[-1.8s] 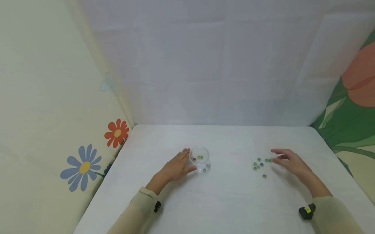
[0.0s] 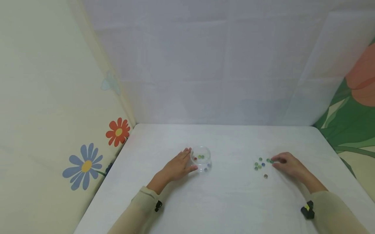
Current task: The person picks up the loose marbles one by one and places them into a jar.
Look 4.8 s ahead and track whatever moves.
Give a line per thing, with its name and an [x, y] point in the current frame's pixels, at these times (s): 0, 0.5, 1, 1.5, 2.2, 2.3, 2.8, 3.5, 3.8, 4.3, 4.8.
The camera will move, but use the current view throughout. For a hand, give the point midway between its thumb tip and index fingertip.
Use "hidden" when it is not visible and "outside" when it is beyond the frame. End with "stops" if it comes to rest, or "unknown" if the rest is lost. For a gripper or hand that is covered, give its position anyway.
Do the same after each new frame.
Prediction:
green glass marble: [272, 161] [272, 161] [273, 158] [272, 156] [265, 156] [264, 156] [258, 155] [249, 154] [245, 154] [239, 153] [232, 153]
right hand: [266, 162] [266, 163] [267, 159] [267, 157] [258, 156] [257, 156] [252, 155] [242, 154] [239, 154] [233, 153] [225, 153]

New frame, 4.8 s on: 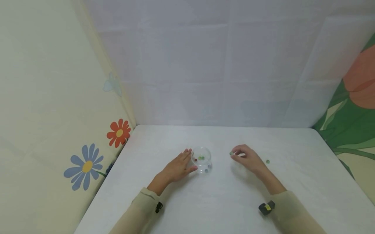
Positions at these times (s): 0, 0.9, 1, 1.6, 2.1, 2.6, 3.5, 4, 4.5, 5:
green glass marble: [231, 154] [218, 154] [217, 154] [209, 153] [206, 152] [204, 155] [201, 161] stops
right hand: [225, 154] [212, 154] [211, 155] [203, 153] [200, 153] [199, 151] [211, 153] [220, 155] [234, 158] [244, 162]

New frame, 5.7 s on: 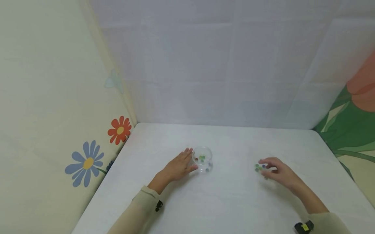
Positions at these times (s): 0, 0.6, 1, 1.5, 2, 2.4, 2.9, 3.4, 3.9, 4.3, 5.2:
brown glass marble: [266, 177] [266, 177] [266, 177] [266, 177] [266, 177] [266, 177] [266, 177] [264, 173] [260, 168] [254, 166] [241, 160]
right hand: [253, 166] [257, 170] [259, 173] [259, 175] [259, 176] [259, 178] [260, 177] [257, 173] [252, 169] [247, 166] [234, 161]

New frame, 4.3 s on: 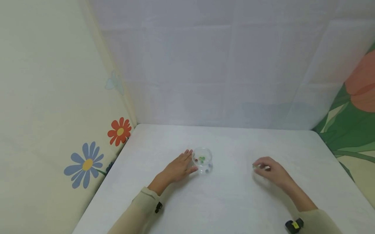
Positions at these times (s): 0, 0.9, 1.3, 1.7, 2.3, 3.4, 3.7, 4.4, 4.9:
brown glass marble: [254, 166] [241, 161] [234, 160] [228, 158] [219, 156] [209, 152] [207, 152] [199, 160] [199, 160]
right hand: [247, 167] [234, 161] [227, 160] [221, 158] [212, 156] [202, 153] [201, 153] [203, 152] [215, 154]

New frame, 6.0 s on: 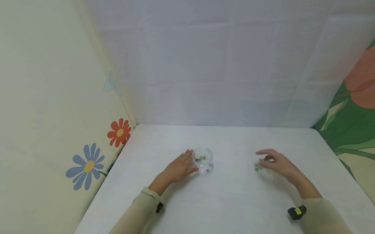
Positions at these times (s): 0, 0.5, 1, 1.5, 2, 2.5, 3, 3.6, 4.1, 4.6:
green glass marble: [268, 161] [268, 161] [268, 161] [268, 161] [268, 161] [268, 161] [269, 162] [266, 159] [256, 157] [249, 155]
right hand: [250, 157] [259, 158] [261, 158] [262, 161] [262, 162] [263, 162] [264, 162] [259, 159] [249, 157] [242, 155]

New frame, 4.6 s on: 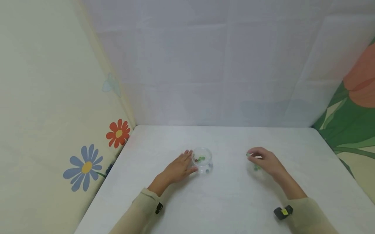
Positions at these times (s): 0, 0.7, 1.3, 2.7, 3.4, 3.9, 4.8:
green glass marble: [248, 155] [234, 153] [220, 151] hidden hidden hidden hidden
right hand: [241, 154] [227, 153] [213, 152] [202, 152] [210, 152] [221, 154] [241, 155]

